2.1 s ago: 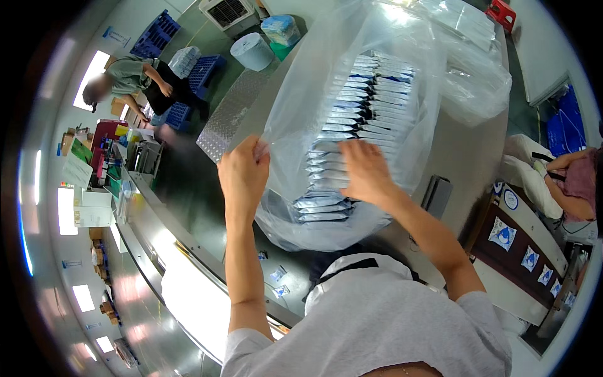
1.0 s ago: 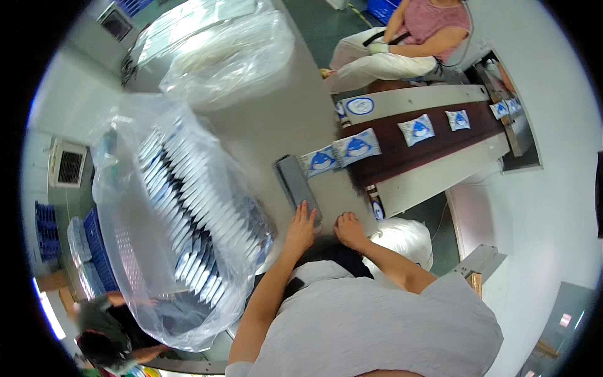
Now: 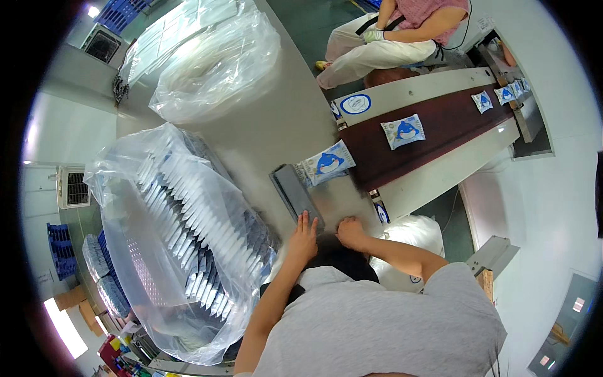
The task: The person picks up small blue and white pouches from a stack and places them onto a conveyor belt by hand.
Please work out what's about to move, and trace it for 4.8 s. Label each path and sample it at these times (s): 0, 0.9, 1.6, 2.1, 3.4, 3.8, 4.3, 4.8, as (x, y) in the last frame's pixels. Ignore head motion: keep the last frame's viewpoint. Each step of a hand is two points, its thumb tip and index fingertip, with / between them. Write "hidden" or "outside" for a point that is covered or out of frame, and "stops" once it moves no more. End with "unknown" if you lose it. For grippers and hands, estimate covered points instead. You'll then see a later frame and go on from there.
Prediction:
stack of blue and white pouches: (325, 165) (325, 165) (325, 179) (334, 195) (181, 259) hidden hidden hidden
left hand: (312, 240)/(315, 218) (315, 244)/(316, 219) (315, 241)/(317, 218) (323, 251)/(321, 224) (317, 239)/(309, 219) (315, 236)/(318, 218) (313, 242)/(316, 220) (315, 243)/(317, 220)
right hand: (338, 236)/(346, 228) (436, 110)/(430, 104) (329, 184)/(315, 159) (342, 208)/(337, 177) (327, 205)/(332, 199) (339, 228)/(346, 220) (350, 153)/(348, 134) (407, 139)/(400, 121)

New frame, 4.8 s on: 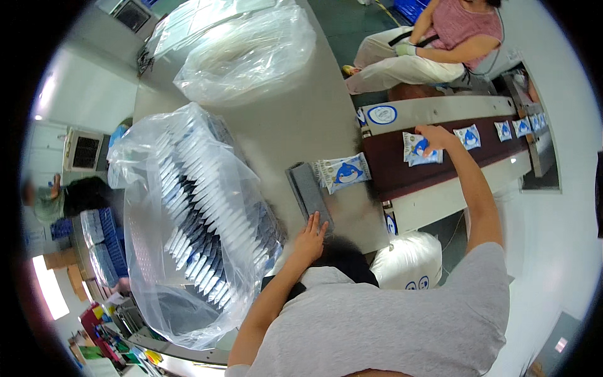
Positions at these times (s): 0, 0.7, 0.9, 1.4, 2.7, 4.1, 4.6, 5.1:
gray rectangular block: (309, 196) (312, 194) (308, 197) (272, 238) (306, 196) (310, 197) (310, 195) (311, 186)
stack of blue and white pouches: (344, 172) (347, 200) (355, 230) (209, 202) hidden hidden hidden hidden
stack of blue and white pouches: hidden hidden hidden (340, 176) (340, 176) (342, 168) (345, 226) (345, 238)
left hand: (320, 244)/(325, 222) (321, 242)/(328, 221) (324, 248)/(326, 227) (138, 246)/(120, 222) (320, 245)/(324, 225) (319, 245)/(325, 225) (323, 240)/(331, 221) (326, 228)/(336, 213)
right hand: (425, 156)/(421, 138) (352, 217)/(361, 188) (361, 244)/(368, 217) (236, 226)/(213, 174) (344, 233)/(353, 227) (350, 172)/(342, 156) (365, 235)/(366, 208) (366, 246)/(370, 218)

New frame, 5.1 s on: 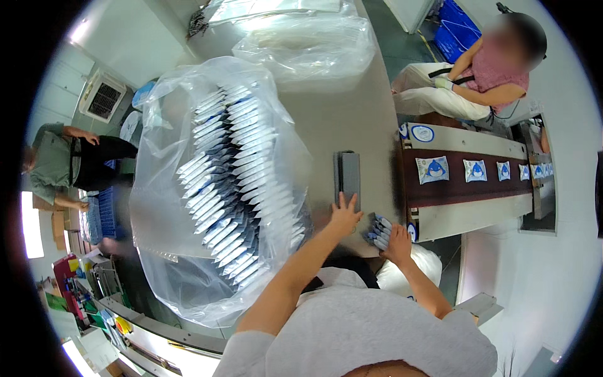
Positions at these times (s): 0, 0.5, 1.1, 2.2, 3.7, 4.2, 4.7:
large clear plastic bag of pouches: (221, 188) (224, 190) (221, 174) (207, 174) (207, 174) (224, 177) (231, 163)
gray rectangular block: (348, 182) (340, 207) (340, 207) (341, 185) (344, 181) (336, 192) (336, 192)
stack of blue and white pouches: (381, 232) (279, 167) (190, 145) hidden hidden hidden hidden
stack of blue and white pouches: hidden hidden hidden (376, 173) (374, 222) (254, 145) (208, 109)
left hand: (353, 224)/(365, 212) (163, 138)/(159, 94) (130, 118)/(124, 93) (340, 228)/(345, 208) (350, 212)/(352, 204) (147, 83)/(149, 66) (151, 64)/(154, 57)
right hand: (383, 250)/(394, 223) (316, 187)/(308, 144) (209, 159)/(196, 128) (370, 238)/(374, 235) (377, 236)/(393, 212) (271, 173)/(257, 132) (207, 120)/(204, 94)

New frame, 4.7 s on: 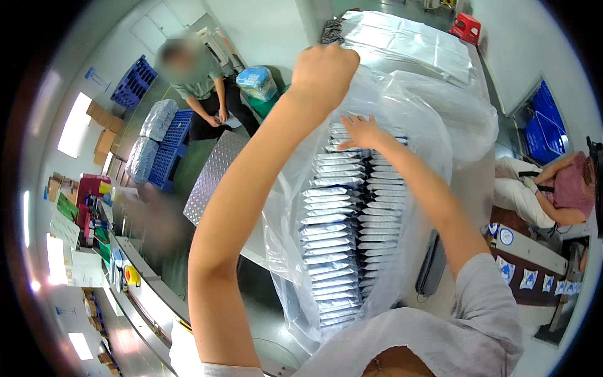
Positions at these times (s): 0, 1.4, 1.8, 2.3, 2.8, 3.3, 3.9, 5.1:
large clear plastic bag of pouches: (353, 203) (349, 219) (349, 219) (349, 219) (349, 219) (362, 225) (360, 240) (368, 233)
gray rectangular block: (432, 266) (428, 256) (425, 254) (427, 254) (443, 268) (443, 268) (443, 268) (433, 258)
stack of blue and white pouches: hidden (451, 254) (451, 254) (451, 261) (449, 291) (368, 250) (368, 282) hidden
left hand: (348, 71)/(351, 64) (420, 297)/(424, 283) (417, 296)/(423, 282) (415, 299)/(426, 282) (442, 313)/(452, 289) (403, 315)/(402, 312) (408, 326)/(408, 323) (417, 296)/(428, 274)
right hand: (346, 150)/(349, 120) (508, 261)/(507, 256) (520, 278)/(522, 269) (457, 271)/(457, 246) (449, 307)/(461, 284) (376, 276)/(379, 244) (382, 296)/(374, 266) (439, 303)/(440, 300)

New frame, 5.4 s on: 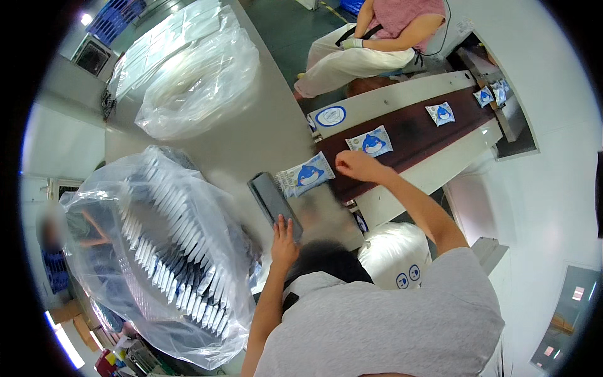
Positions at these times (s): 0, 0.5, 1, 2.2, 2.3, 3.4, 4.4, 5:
stack of blue and white pouches: (305, 175) (305, 175) (305, 175) (203, 262) (202, 262) hidden hidden hidden
left hand: (301, 242)/(290, 219) (299, 244)/(289, 219) (297, 244)/(290, 219) (306, 230)/(300, 211) (305, 230)/(300, 211) (301, 245)/(299, 223) (333, 238)/(329, 234) (328, 235)/(322, 214)
right hand: (339, 169)/(340, 166) (411, 123)/(403, 114) (346, 152)/(341, 141) (216, 269)/(187, 247) (215, 270)/(186, 248) (317, 200)/(319, 196) (414, 137)/(402, 116) (312, 193)/(308, 174)

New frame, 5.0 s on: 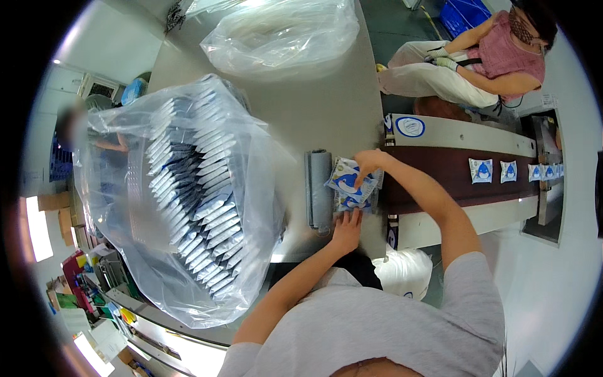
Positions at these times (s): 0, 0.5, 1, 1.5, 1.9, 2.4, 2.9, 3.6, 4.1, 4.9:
stack of blue and white pouches: (352, 185) (351, 213) (178, 185) (207, 185) (205, 178) stops
stack of blue and white pouches: hidden hidden hidden hidden (354, 171) (354, 171) (354, 171) (354, 171) (361, 171) (235, 192)
left hand: (356, 233)/(359, 212) (352, 244)/(351, 228) (331, 245)/(330, 229) (335, 242)/(334, 228) (336, 225)/(339, 208) (327, 224)/(324, 198) (323, 227)/(321, 199) (323, 228)/(323, 198) (327, 225)/(327, 196) (334, 213)/(334, 192)
right hand: (360, 189)/(362, 168) (363, 222)/(359, 194) (211, 190)/(171, 152) (213, 196)/(198, 161) (340, 213)/(344, 207) (352, 241)/(356, 236) (472, 154)/(468, 144) (453, 171)/(450, 157) (360, 176)/(358, 159) (264, 220)/(238, 161)

